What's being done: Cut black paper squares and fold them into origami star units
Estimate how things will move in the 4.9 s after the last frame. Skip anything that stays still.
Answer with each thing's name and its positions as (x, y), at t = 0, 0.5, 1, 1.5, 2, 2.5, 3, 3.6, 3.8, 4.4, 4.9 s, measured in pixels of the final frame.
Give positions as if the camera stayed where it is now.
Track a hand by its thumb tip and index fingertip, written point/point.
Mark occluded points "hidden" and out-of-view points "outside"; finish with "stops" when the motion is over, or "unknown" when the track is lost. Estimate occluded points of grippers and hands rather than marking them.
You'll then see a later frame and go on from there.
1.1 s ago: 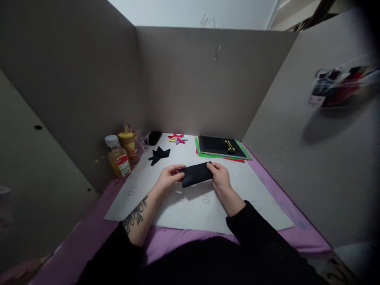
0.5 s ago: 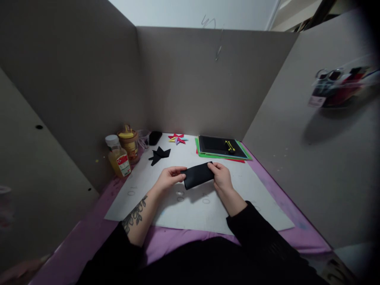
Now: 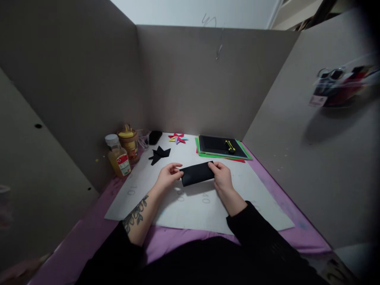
black paper square: (198, 173) (190, 172) stops
left hand: (184, 173)/(181, 167) (176, 166)/(173, 164) (176, 166)/(173, 168) (176, 166)/(173, 168) (176, 165)/(173, 169) stops
right hand: (209, 163)/(210, 167) (202, 168)/(206, 173) stops

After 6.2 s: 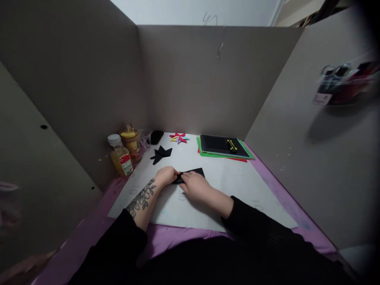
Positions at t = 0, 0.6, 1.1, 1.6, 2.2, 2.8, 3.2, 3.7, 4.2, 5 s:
left hand: (176, 178)/(181, 177) (179, 177)/(179, 178) (174, 177)/(180, 175) (178, 184)/(180, 174) (178, 184)/(176, 172) (200, 182)/(200, 171) (180, 180)/(179, 169) (182, 186)/(190, 184) (181, 193)/(184, 189) (171, 193)/(172, 191)
right hand: (182, 185)/(182, 179) (201, 196)/(204, 179) (170, 201)/(174, 182) (197, 197)/(197, 186) (175, 185)/(179, 170) (201, 179)/(201, 170) (195, 184)/(194, 172) (190, 193)/(186, 185) (192, 194)/(188, 185) (208, 195)/(204, 186)

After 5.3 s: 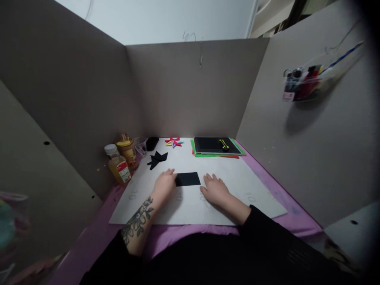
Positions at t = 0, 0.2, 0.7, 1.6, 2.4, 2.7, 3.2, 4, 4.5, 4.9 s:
black paper square: (186, 179) (182, 177) (186, 178) (184, 181) (183, 175) (182, 176) (180, 179) (180, 174) (175, 162) (183, 166)
left hand: (176, 180)/(178, 176) (189, 173)/(188, 164) (180, 182)/(179, 172) (175, 187)/(173, 164) (175, 176)/(176, 173) (173, 172)/(173, 173) (170, 170)/(170, 171) (163, 167)/(164, 169) (175, 171)/(175, 175) (180, 174)/(179, 178)
right hand: (200, 186)/(201, 176) (184, 186)/(181, 173) (197, 177)/(196, 168) (191, 182)/(191, 174) (193, 173)/(194, 168) (192, 172)/(193, 172) (191, 174)/(192, 176) (194, 169)/(198, 173) (190, 170)/(190, 168) (179, 174)/(183, 176)

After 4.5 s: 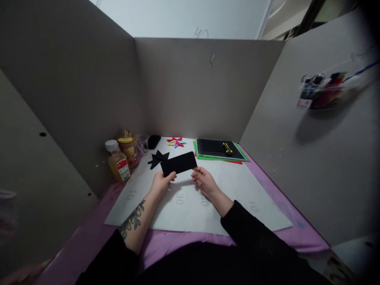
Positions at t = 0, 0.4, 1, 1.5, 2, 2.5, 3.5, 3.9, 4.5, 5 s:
black paper square: (179, 164) (186, 169) (185, 167) (198, 161) (184, 184) (183, 171) (178, 168) (178, 173) (185, 176) (184, 176)
left hand: (177, 174)/(176, 178) (182, 177)/(181, 181) (182, 179)/(178, 184) (181, 178)/(179, 182) (178, 179)/(191, 181) (187, 186)/(179, 164) (168, 168)/(174, 167) (172, 175)/(172, 163) (176, 193)/(185, 190) (177, 194)/(187, 191)
right hand: (193, 173)/(194, 171) (182, 177)/(185, 179) (209, 162)/(209, 162) (208, 163)/(209, 166) (196, 169)/(193, 175) (185, 180)/(182, 167) (197, 177)/(187, 170) (191, 183)/(182, 180) (200, 185)/(190, 182) (198, 183)/(196, 184)

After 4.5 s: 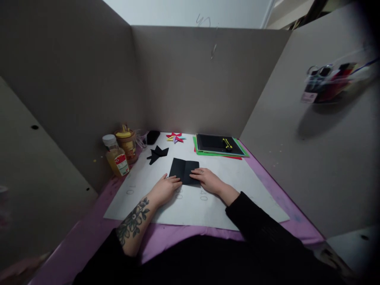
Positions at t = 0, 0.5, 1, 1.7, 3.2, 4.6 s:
left hand: (175, 188)/(184, 186) (176, 189)/(186, 186) (186, 191)/(187, 191) (188, 195)/(188, 191) (186, 192)/(187, 183) (191, 199)/(192, 185)
right hand: (200, 180)/(189, 177) (197, 179)/(196, 180) (193, 177)/(190, 178) (196, 181)/(195, 181) (188, 171)/(191, 174) (189, 172)/(190, 174)

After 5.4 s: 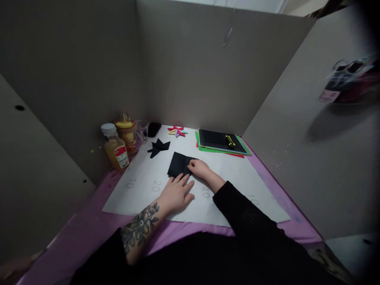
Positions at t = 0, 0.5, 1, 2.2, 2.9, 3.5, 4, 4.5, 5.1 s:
left hand: (193, 196)/(195, 182) (193, 195)/(195, 182) (193, 196)/(194, 182) (193, 195)/(194, 182) (170, 178)/(176, 174) (180, 186)/(186, 181) (177, 188)/(181, 187) (182, 186)/(187, 180) (183, 186)/(186, 183)

